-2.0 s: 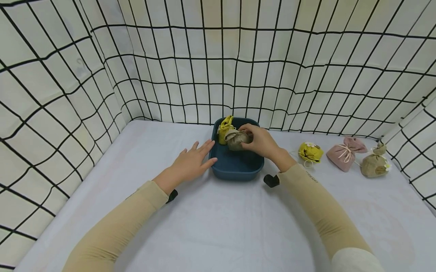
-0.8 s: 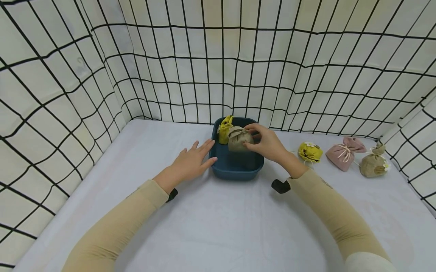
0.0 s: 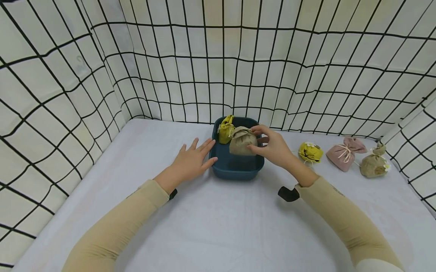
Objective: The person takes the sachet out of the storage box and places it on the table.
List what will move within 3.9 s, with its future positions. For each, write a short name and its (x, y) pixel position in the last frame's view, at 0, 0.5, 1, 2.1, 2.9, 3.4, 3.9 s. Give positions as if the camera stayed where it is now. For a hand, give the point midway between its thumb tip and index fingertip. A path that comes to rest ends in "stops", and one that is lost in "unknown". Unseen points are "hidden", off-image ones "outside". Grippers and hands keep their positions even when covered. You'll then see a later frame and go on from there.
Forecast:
beige cloth sachet: (243, 141) (248, 143) (255, 144) (274, 152) (292, 157) (296, 161) (298, 169)
right hand: (240, 139) (246, 141) (254, 141) (274, 149) (292, 155) (296, 159) (298, 167)

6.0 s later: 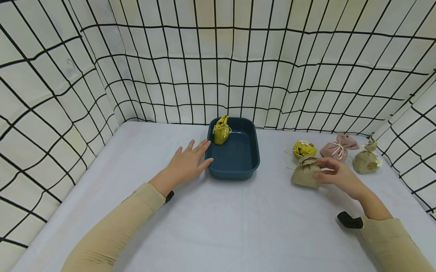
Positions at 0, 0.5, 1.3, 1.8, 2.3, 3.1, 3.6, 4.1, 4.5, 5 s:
right hand: (305, 169) (306, 171) (308, 170) (314, 166) (321, 159) (311, 145) (307, 140) (293, 131) (279, 125) (265, 114)

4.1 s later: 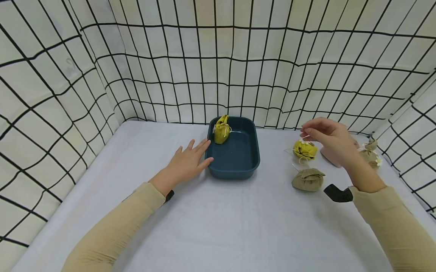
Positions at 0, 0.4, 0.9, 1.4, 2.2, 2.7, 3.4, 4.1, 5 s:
right hand: (293, 131) (279, 124) (265, 114) (254, 106) (238, 110) (225, 121) (214, 127) stops

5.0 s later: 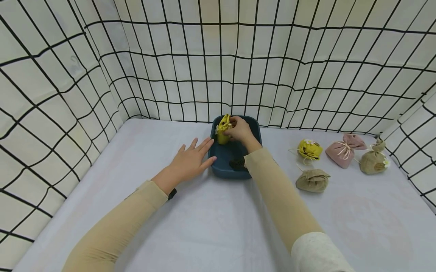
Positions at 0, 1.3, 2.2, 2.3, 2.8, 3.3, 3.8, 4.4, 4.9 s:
yellow sachet with white flower: (223, 129) (229, 121) (233, 120) (234, 120) (238, 123) (250, 125) (266, 126) (285, 128) (280, 175)
right hand: (217, 126) (223, 116) (227, 115) (228, 116) (233, 118) (244, 121) (260, 122) (280, 124) (263, 153)

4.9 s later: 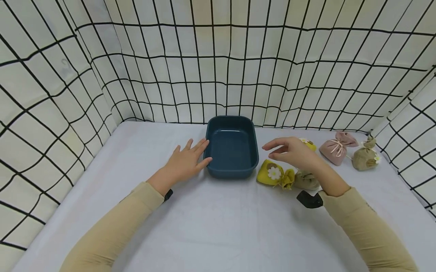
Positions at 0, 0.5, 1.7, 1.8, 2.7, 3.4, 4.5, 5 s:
yellow sachet with white flower: (275, 175) (275, 175) (273, 173) (273, 173) (270, 171) (272, 157) (288, 146) (300, 143)
right hand: (258, 152) (263, 155) (262, 167) (261, 169) (259, 170) (264, 149) (283, 134) (295, 131)

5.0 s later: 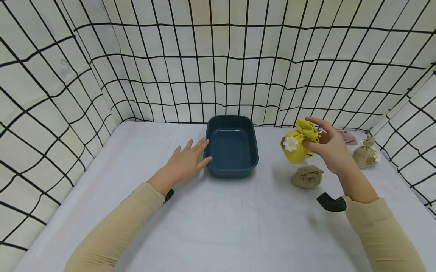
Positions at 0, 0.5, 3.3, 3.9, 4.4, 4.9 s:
yellow sachet with white flower: (299, 142) (309, 141) (345, 168) (346, 170) stops
right hand: (294, 130) (306, 132) (342, 160) unknown

